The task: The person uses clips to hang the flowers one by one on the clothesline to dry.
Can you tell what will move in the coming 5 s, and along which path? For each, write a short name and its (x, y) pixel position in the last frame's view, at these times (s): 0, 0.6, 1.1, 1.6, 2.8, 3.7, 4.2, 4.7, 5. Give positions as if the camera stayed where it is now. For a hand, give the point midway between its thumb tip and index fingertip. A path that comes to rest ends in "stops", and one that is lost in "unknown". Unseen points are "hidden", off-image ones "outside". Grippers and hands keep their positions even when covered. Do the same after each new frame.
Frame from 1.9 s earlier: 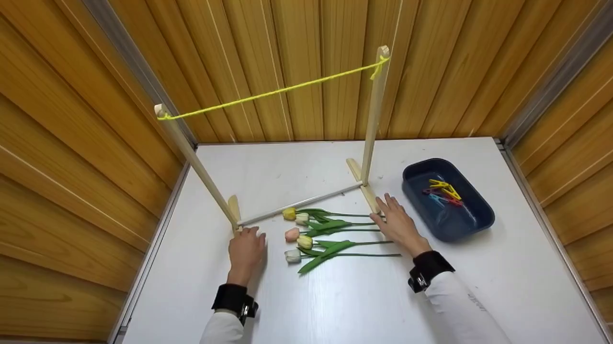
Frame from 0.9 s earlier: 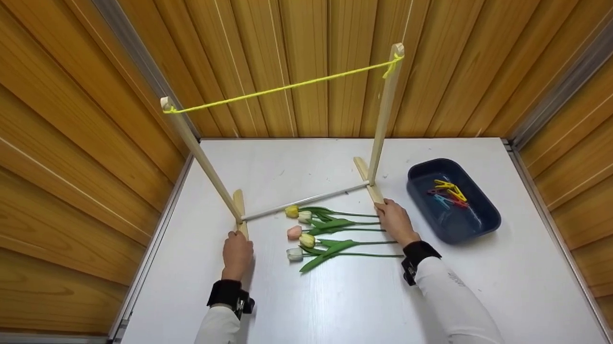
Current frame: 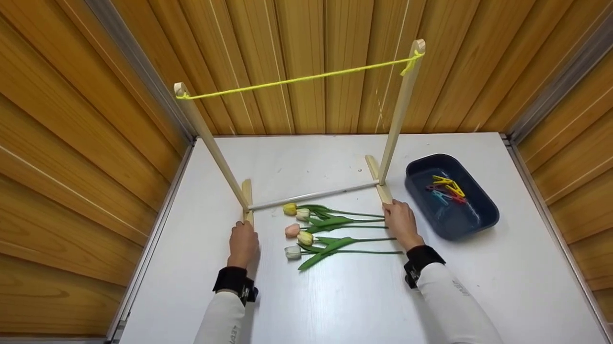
wooden drying rack with yellow line: (315, 196) (324, 194) (328, 194) (332, 193) stops
left hand: (256, 236) (263, 230) (265, 227) (269, 222) stops
right hand: (389, 210) (397, 213) (400, 217) (405, 219) (407, 221) (408, 221) (433, 205) stops

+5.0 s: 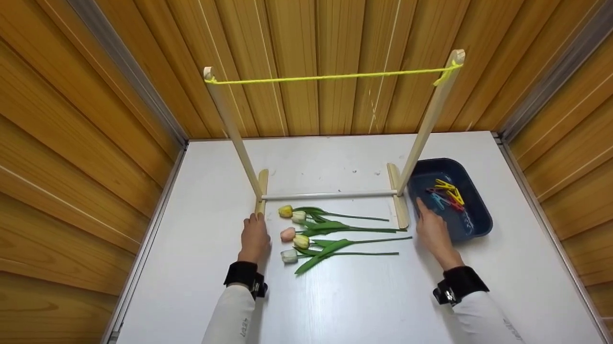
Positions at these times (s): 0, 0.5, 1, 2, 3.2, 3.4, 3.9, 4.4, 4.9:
light blue clothespin: (440, 200) (440, 200) hidden hidden (434, 203) (434, 199) (422, 193) (394, 193) (371, 197)
left hand: (266, 226) (266, 227) (266, 226) (267, 226) (267, 226) (266, 225) (266, 219) (291, 206) (322, 201)
right hand: (425, 209) (425, 212) (441, 206) (440, 214) (443, 208) (444, 203) (430, 198) (401, 198) (378, 201)

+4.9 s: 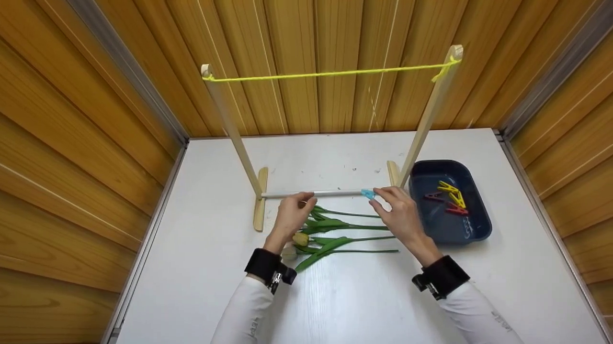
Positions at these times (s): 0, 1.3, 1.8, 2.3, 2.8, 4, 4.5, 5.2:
light blue clothespin: (369, 194) (351, 207) (353, 210) (355, 213) (358, 207) (370, 207) (370, 207) (366, 198)
yellow tulip: (321, 210) (321, 210) (321, 210) (321, 210) (321, 210) (318, 207) (318, 207) (319, 185)
left hand: (321, 199) (350, 212) (350, 213) (351, 216) (345, 210) (334, 216) (334, 212) (329, 186)
right hand: (377, 199) (356, 210) (357, 216) (361, 222) (369, 216) (381, 218) (382, 218) (379, 206)

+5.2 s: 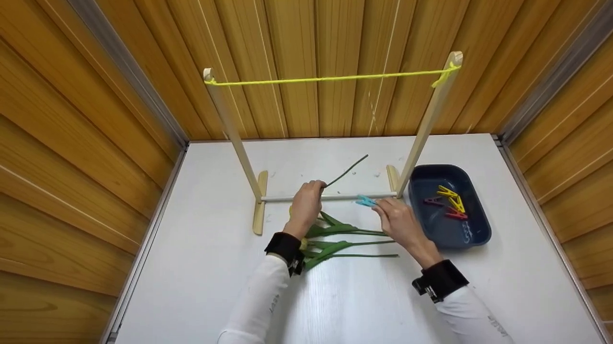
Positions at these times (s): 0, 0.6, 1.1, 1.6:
light blue clothespin: (366, 202) (357, 182) (349, 151) (328, 123)
yellow tulip: (322, 188) (308, 170) (291, 156) (273, 143)
left hand: (329, 190) (313, 173) (297, 159) (280, 149)
right hand: (378, 210) (369, 192) (361, 159) (342, 131)

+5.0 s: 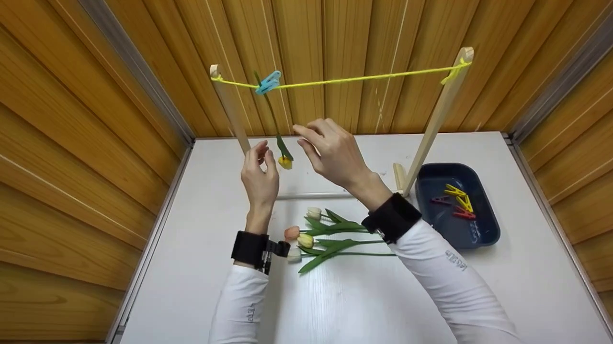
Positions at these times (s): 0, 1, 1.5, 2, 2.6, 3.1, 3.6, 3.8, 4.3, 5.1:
red clothespin: (465, 215) (465, 215) (461, 214) (458, 213) (452, 215) (452, 217) (445, 205) (440, 200) (405, 202) (369, 207)
left hand: (273, 149) (308, 177) (321, 188) (329, 197) (331, 203) (332, 206) (335, 207) (337, 204) (350, 203) (364, 209)
right hand: (302, 137) (419, 184) (458, 207) (463, 219) (459, 217) (462, 225) (456, 212) (450, 205) (410, 206) (372, 211)

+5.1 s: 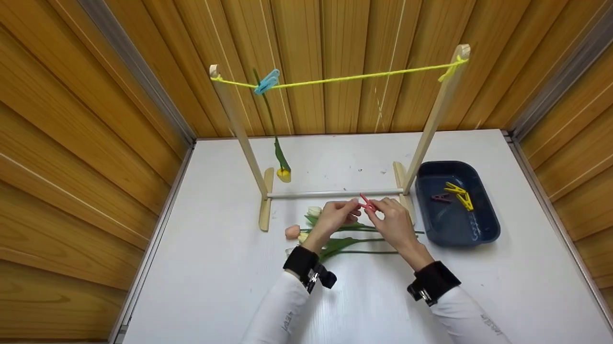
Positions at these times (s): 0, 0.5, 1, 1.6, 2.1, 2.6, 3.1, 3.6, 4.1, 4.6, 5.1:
red clothespin: (368, 204) (364, 205) (357, 202) (358, 210) (355, 215) (354, 203) (354, 202) (354, 204) (355, 209) (356, 212) (357, 214)
left hand: (364, 207) (362, 208) (357, 203) (358, 212) (359, 212) (359, 207) (359, 210) (355, 210) (356, 214) (358, 215) (359, 219)

